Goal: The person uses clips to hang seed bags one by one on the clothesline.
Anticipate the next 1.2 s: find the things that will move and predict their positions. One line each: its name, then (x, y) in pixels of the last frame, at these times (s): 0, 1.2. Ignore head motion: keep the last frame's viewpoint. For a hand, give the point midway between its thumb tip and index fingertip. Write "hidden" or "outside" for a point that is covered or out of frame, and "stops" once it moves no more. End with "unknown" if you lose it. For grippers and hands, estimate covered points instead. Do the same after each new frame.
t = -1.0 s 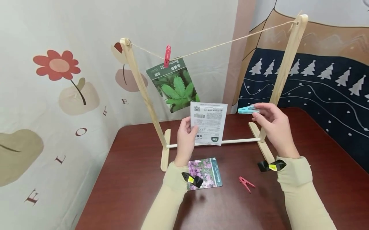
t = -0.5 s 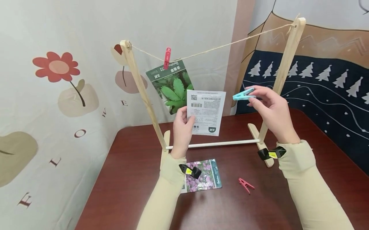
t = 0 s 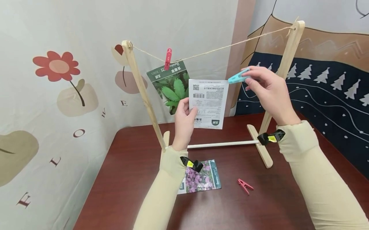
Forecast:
white seed packet with barcode: (208, 104) (209, 85)
light blue clothespin: (239, 77) (220, 44)
left hand: (190, 102) (192, 85)
right hand: (240, 78) (222, 38)

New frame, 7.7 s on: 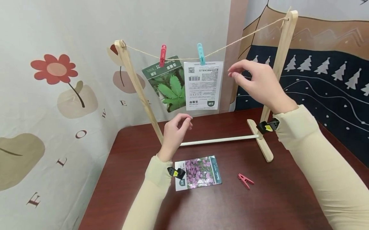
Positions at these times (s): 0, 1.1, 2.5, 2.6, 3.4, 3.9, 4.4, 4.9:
left hand: (186, 119) (189, 133) (187, 142) (186, 141) (179, 143) (189, 151) (190, 155) (190, 157)
right hand: (226, 72) (231, 102) (240, 136) (240, 136) (235, 140) (232, 148) (229, 156) (229, 164)

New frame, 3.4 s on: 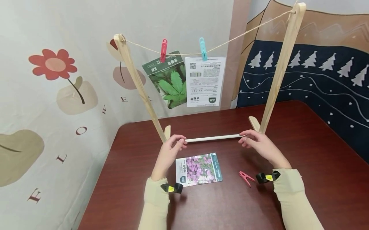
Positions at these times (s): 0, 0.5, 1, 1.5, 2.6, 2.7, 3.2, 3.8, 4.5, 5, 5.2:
purple flower seed packet: (199, 169) (199, 169) (199, 169) (199, 169) (199, 167) (199, 167) (199, 166) (200, 164) (199, 158) stops
red clothespin: (247, 178) (247, 178) (247, 178) (247, 178) (247, 178) (247, 178) (246, 178) (234, 161) (233, 157) (236, 158) (237, 159)
left hand: (180, 140) (190, 149) (191, 153) (191, 154) (185, 158) (185, 158) (183, 158) (187, 159) (188, 152) stops
right hand: (237, 138) (233, 145) (230, 153) (230, 162) (232, 169) (231, 171) (239, 177) (230, 166) (227, 162) (230, 161) (234, 164)

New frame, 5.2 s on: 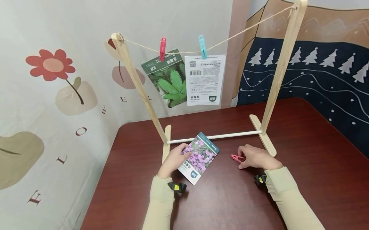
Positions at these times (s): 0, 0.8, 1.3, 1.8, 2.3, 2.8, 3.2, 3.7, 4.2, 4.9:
purple flower seed packet: (198, 158) (198, 161) (200, 158) (199, 153) (201, 148) (205, 143) (212, 140) (217, 128) (222, 114) (230, 99)
red clothespin: (238, 158) (241, 152) (240, 146) (239, 140) (240, 136) (242, 130) (245, 124) (251, 111) (254, 94) (256, 67)
left hand: (186, 151) (184, 153) (186, 149) (184, 146) (184, 144) (187, 143) (193, 139) (197, 128) (203, 114) (208, 99)
right hand: (235, 163) (237, 155) (235, 146) (238, 143) (237, 139) (240, 132) (246, 125) (252, 113) (256, 94) (257, 65)

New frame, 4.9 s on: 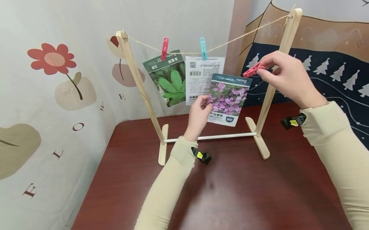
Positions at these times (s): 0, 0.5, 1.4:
purple flower seed packet: (228, 100) (234, 88) hidden
red clothespin: (254, 70) (258, 50) hidden
left hand: (207, 99) (213, 91) unknown
right hand: (255, 68) (260, 49) unknown

